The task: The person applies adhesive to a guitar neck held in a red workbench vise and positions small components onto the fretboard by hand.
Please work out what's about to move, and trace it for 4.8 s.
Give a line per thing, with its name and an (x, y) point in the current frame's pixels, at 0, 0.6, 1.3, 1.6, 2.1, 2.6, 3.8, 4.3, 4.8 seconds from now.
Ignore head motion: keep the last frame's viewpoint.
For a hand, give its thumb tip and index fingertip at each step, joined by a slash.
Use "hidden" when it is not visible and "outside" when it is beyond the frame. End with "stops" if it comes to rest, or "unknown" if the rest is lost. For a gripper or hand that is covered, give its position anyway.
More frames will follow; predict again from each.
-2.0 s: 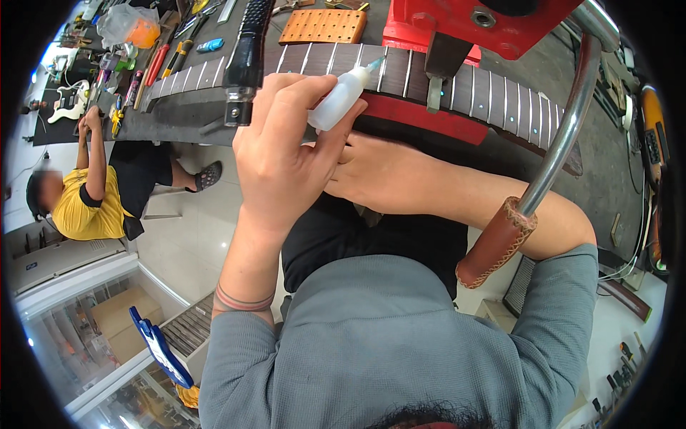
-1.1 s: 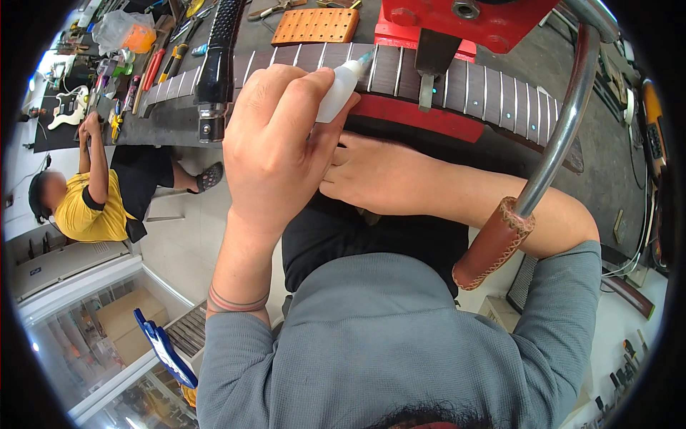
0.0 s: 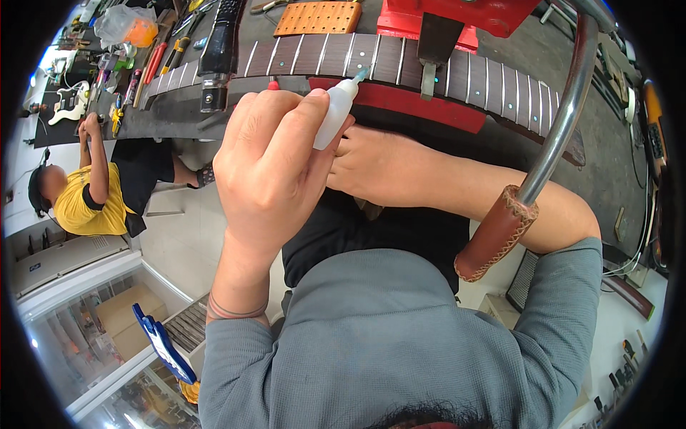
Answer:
white glue bottle with blue tip: (336, 113) (333, 125) (326, 132) (334, 114) (336, 114) (332, 129) (310, 77) (313, 80) (309, 94)
left hand: (334, 123)/(322, 96) (336, 134)/(320, 108) (330, 137)/(312, 110) (336, 121)/(320, 96) (337, 123)/(324, 96) (334, 139)/(317, 114) (325, 84)/(304, 65) (324, 86)/(304, 71) (315, 102)/(299, 83)
right hand: (347, 183)/(340, 172) (348, 180)/(343, 173) (352, 185)/(340, 172) (349, 186)/(341, 176) (348, 184)/(340, 173) (349, 181)/(344, 174) (358, 191)/(336, 173) (349, 186)/(338, 172) (346, 185)/(334, 171)

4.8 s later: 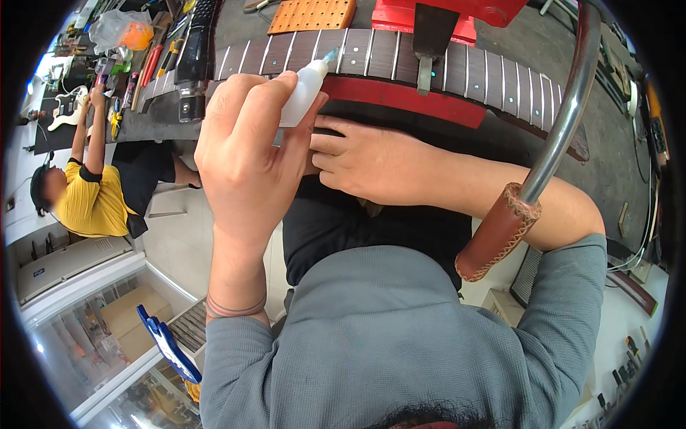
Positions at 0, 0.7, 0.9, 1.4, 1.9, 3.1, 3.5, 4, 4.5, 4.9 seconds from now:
white glue bottle with blue tip: (303, 92) (300, 113) (299, 118) (291, 135) (267, 87) (281, 79) (280, 91) (276, 106) (276, 119) (273, 130)
left hand: (310, 100)/(293, 81) (302, 119)/(284, 96) (302, 124)/(282, 100) (301, 137)/(277, 114) (285, 89)/(256, 78) (295, 86)/(275, 67) (289, 97)/(272, 78) (290, 112)/(268, 93) (281, 122)/(262, 103) (285, 135)/(258, 117)

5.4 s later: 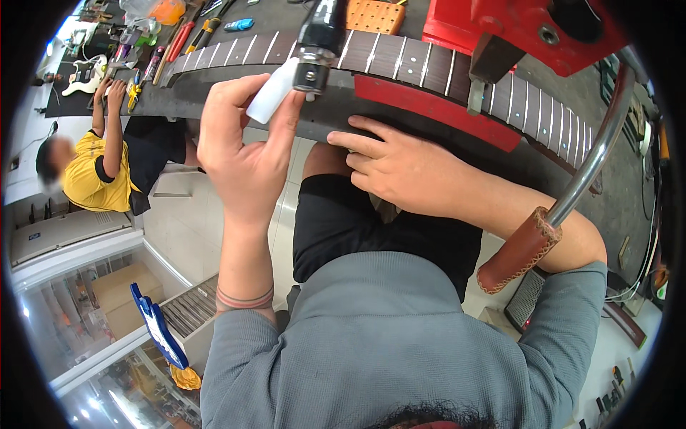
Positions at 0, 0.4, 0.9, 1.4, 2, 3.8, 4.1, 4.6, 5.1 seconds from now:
white glue bottle with blue tip: (274, 90) (295, 80) (292, 85) (291, 99) (298, 110) (281, 71) (278, 73) (279, 81) (277, 95)
left hand: (297, 93)/(270, 81) (309, 85)/(298, 60) (317, 75)/(300, 59) (314, 87)/(298, 69) (314, 104)/(294, 84) (302, 72)/(275, 62) (291, 76)/(276, 62) (291, 84)/(274, 72) (290, 98)/(268, 89)

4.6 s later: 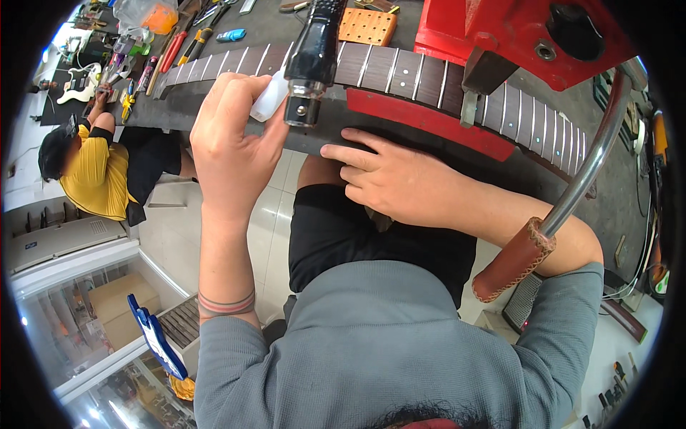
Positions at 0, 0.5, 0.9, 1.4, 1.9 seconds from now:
white glue bottle with blue tip: (271, 95) (269, 110) (264, 129) (199, 147) (236, 132)
left hand: (284, 98)/(266, 87) (283, 112)/(261, 104) (281, 131)/(255, 122) (213, 146)/(196, 141) (252, 143)/(227, 119)
right hand: (372, 195)/(371, 187) (371, 196)/(367, 184) (371, 194)/(368, 185) (373, 179)/(342, 164) (374, 157)/(361, 141)

